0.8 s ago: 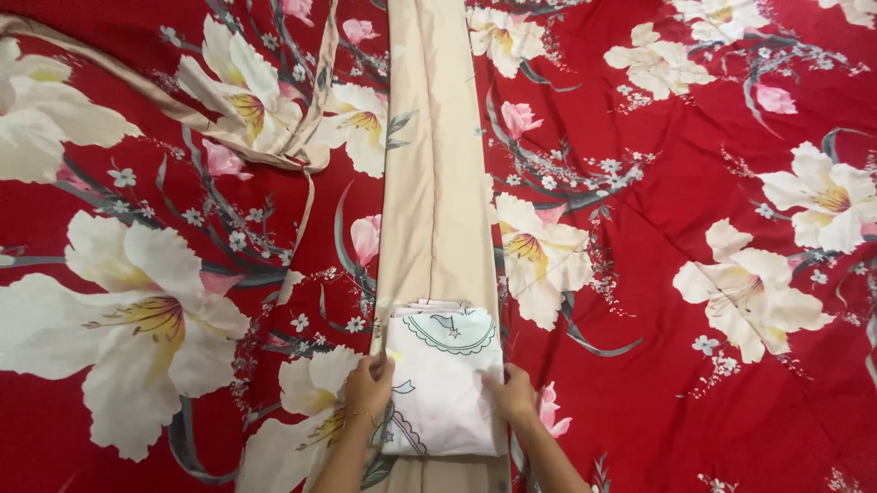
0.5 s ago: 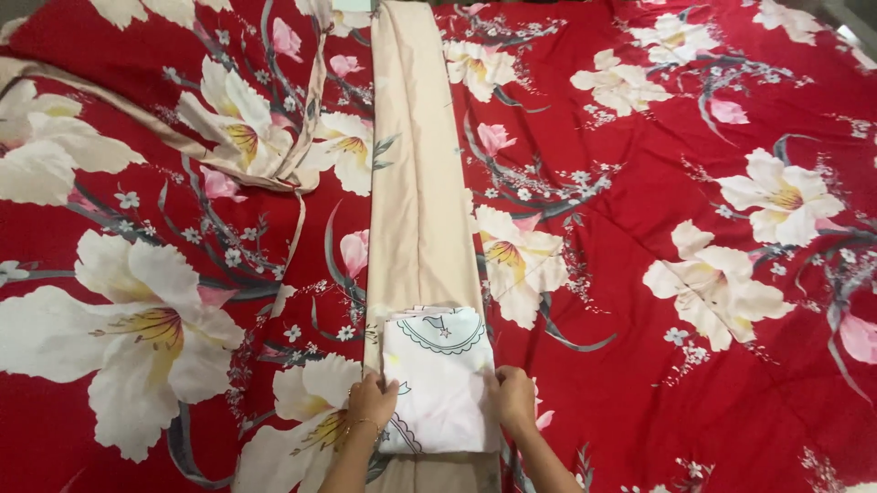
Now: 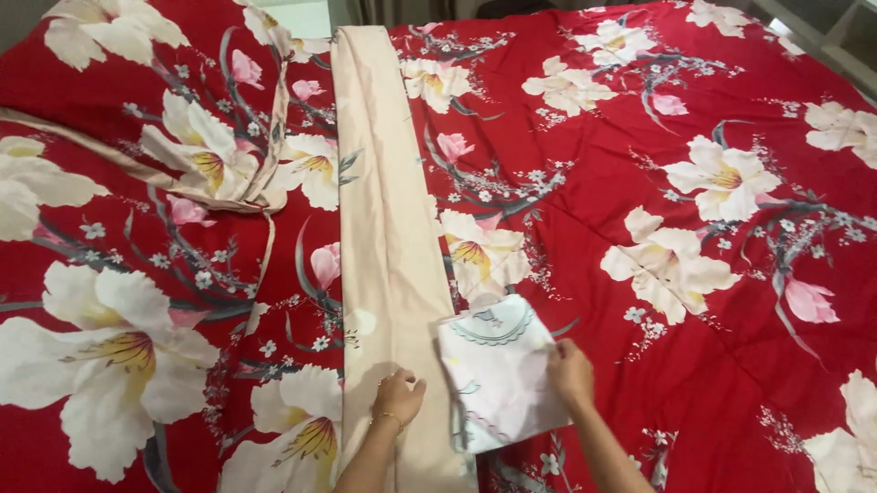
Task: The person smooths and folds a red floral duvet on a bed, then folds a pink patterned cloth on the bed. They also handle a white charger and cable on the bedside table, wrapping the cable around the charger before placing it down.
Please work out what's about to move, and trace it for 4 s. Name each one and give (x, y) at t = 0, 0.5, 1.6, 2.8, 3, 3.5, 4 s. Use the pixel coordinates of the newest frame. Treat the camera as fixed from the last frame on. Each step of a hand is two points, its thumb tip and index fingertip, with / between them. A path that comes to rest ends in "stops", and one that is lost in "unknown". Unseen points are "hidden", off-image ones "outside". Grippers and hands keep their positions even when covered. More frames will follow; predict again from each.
folded pale pink patterned cloth: (502, 373) (590, 361) (618, 357) stops
red floral duvet with beige underside: (555, 260) (555, 260) (547, 275) (552, 295) (547, 296) (546, 304) (542, 306)
left hand: (422, 380)/(416, 380) (468, 351)/(460, 331) (366, 420)/(361, 431) outside outside outside outside
right hand: (554, 349)/(551, 353) (646, 343)/(646, 343) (536, 436)/(540, 418) outside outside outside outside

